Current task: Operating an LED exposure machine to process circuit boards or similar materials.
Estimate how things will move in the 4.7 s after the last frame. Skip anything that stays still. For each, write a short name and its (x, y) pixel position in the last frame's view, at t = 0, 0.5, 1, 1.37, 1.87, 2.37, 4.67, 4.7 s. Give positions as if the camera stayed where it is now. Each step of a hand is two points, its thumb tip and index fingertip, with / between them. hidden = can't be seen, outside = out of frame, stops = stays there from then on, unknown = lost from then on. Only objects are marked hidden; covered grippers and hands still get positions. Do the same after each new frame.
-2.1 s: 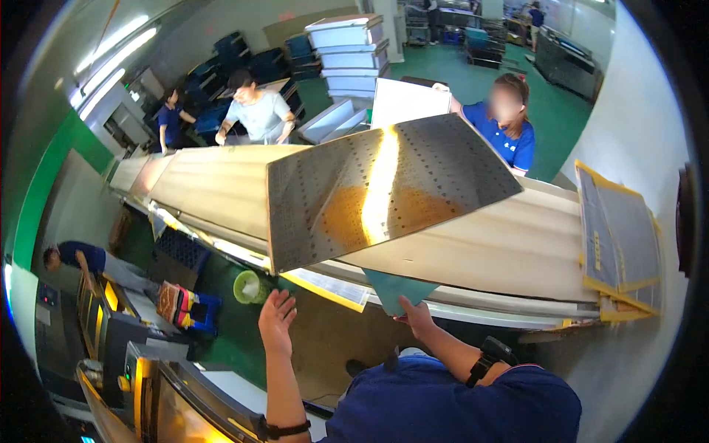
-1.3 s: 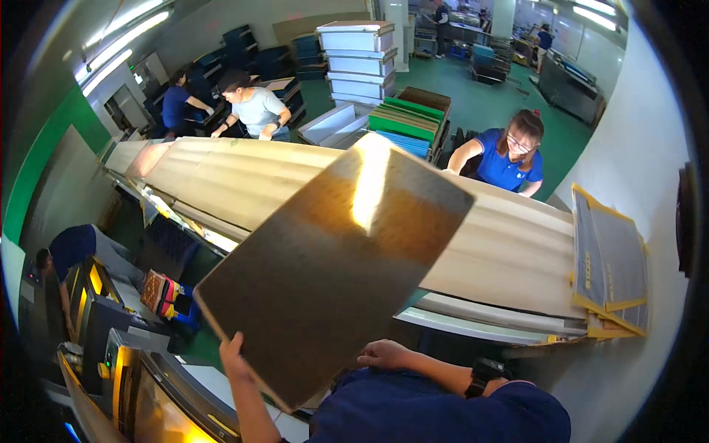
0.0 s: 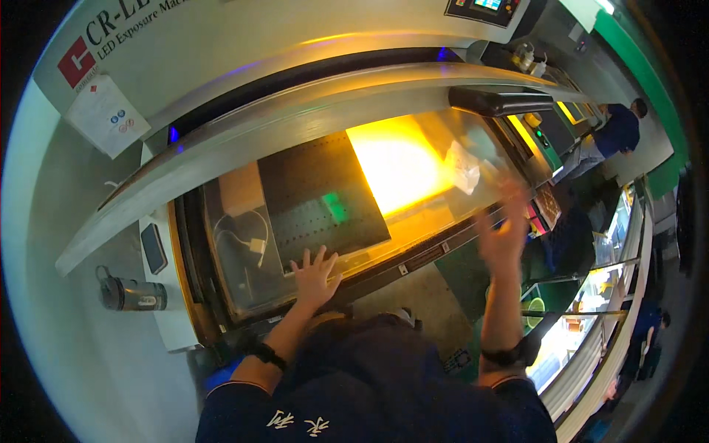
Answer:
dark board with patterned film: (321, 199) (320, 213) (303, 178) stops
framed clear exposure tray lid: (321, 116) (347, 142) (351, 171) (350, 178) stops
left hand: (339, 277)/(332, 257) (337, 270)/(324, 248) (366, 262)/(367, 250) (317, 250)/(304, 232) (312, 250)/(299, 234) (423, 309)/(424, 299) (321, 298)/(321, 285) (318, 293)/(318, 277)
right hand: (476, 208)/(486, 183) (491, 176)/(498, 155) (429, 287)/(434, 277) (432, 282)/(433, 273) unknown

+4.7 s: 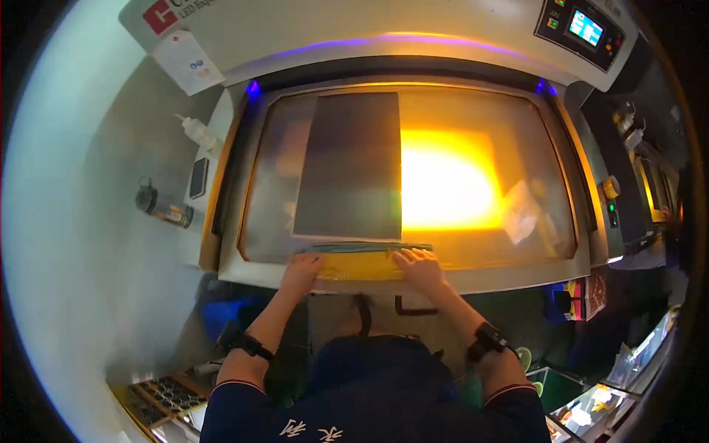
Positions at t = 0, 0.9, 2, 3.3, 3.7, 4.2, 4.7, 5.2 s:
yellow squeegee: (363, 262) (349, 114) (385, 226) (352, 262) (353, 104) (353, 232) (412, 271) (448, 256)
left hand: (318, 273)/(324, 259) (307, 123)/(315, 108) (330, 236)/(344, 214) (302, 275)/(317, 251) (309, 118)/(321, 103) (306, 226)/(318, 217) (365, 293)/(374, 266) (410, 278)/(415, 255)
right hand: (407, 280)/(400, 251) (370, 112)/(366, 105) (423, 235)/(407, 214) (389, 271)/(378, 248) (380, 107)/(369, 95) (391, 241)/(377, 219) (594, 238)/(610, 238) (598, 220)/(612, 208)

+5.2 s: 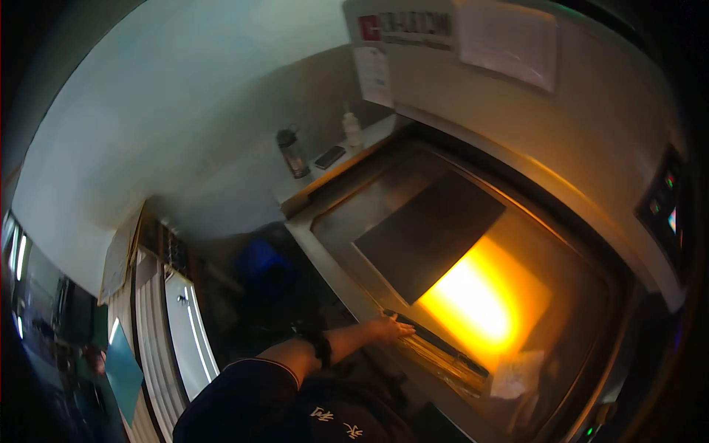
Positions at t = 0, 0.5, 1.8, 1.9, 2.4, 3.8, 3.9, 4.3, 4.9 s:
framed clear exposure tray lid: hidden hidden hidden hidden hidden (453, 280) (428, 218) (529, 258) (516, 171)
yellow squeegee: (434, 354) (387, 303) (404, 302) (403, 305) (429, 343) hidden hidden hidden hidden
green circuit board with film: hidden hidden hidden hidden hidden (433, 229) (402, 185) (404, 218) (427, 221)
left hand: (394, 342)/(414, 332) (344, 283)/(370, 277) (379, 305)/(396, 293) (379, 307)/(396, 295) (361, 343)/(366, 326) (357, 258)/(363, 250) (362, 235)/(360, 224) (379, 216)/(368, 193) (382, 226)/(389, 225)
right hand: (572, 440)/(592, 438) (432, 422)/(458, 419) (416, 339)/(423, 320) (418, 343)/(424, 323) (438, 371)/(444, 355) (371, 338)/(393, 350) (371, 302)/(395, 302) (386, 212)/(407, 238) (440, 176)/(457, 153)

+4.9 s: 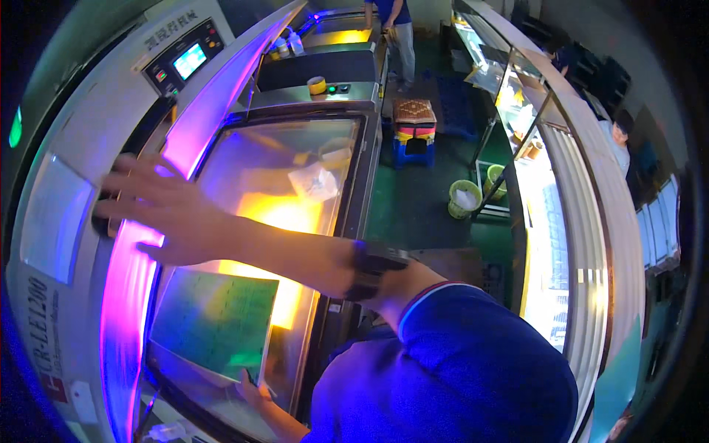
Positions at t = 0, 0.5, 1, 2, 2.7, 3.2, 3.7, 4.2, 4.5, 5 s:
framed clear exposure tray lid: (150, 210) (450, 51) stops
green circuit board with film: (216, 321) (368, 303) (537, 341) (562, 372) (562, 372) (562, 372) (562, 372) (562, 372) (562, 372) hidden
white board with patterned film: hidden hidden hidden (631, 185) (611, 172) (658, 258) (623, 389) (604, 403) (607, 335) (326, 269)
teal sheet: (616, 388) (616, 388) (616, 388) (616, 388) (614, 387) (601, 397) outside (575, 360) (563, 312) (260, 312)
teal sheet: hidden hidden hidden hidden (616, 338) (625, 329) (622, 343) (605, 429) (613, 321) (277, 246)
left hand: (244, 370)/(240, 365) (327, 381)/(323, 368) (457, 339)/(453, 329) (572, 357)/(584, 347) (571, 172)/(578, 167) (610, 245)/(614, 238) (556, 386)/(570, 384) (569, 355)/(564, 361) (506, 324)/(510, 320) (271, 343)/(277, 338)
right hand: (153, 246)/(133, 218) (435, 332)/(430, 338) (509, 385)/(501, 382) (534, 442)/(533, 429) (587, 396)/(599, 396) (571, 427)/(569, 417) (550, 433)/(547, 432) outside (546, 396)/(552, 378) (402, 295)/(398, 285)

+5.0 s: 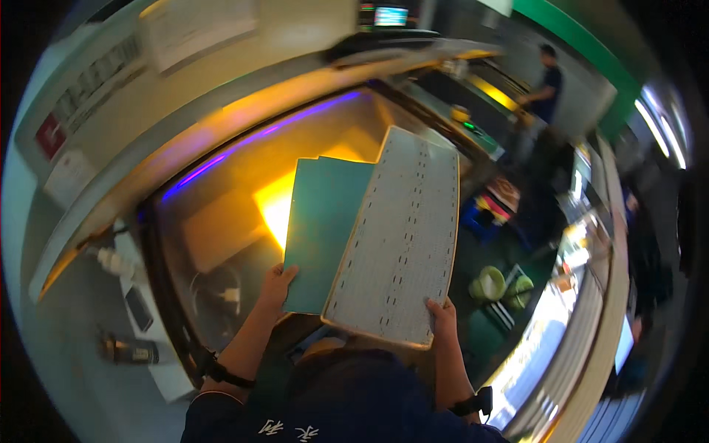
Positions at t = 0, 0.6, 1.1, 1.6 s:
white board with patterned film: (401, 238) (340, 208) (347, 174) (387, 159)
teal sheet: (316, 235) (232, 270) (229, 239) (230, 240)
teal sheet: (352, 199) (299, 243) (295, 215) (314, 180)
left hand: (296, 268)/(301, 269) (207, 292)/(211, 294) (263, 270)/(235, 263) (326, 230)/(306, 218)
right hand: (426, 302)/(425, 294) (385, 228)/(383, 226) (380, 193)/(377, 189) (421, 180)/(420, 164)

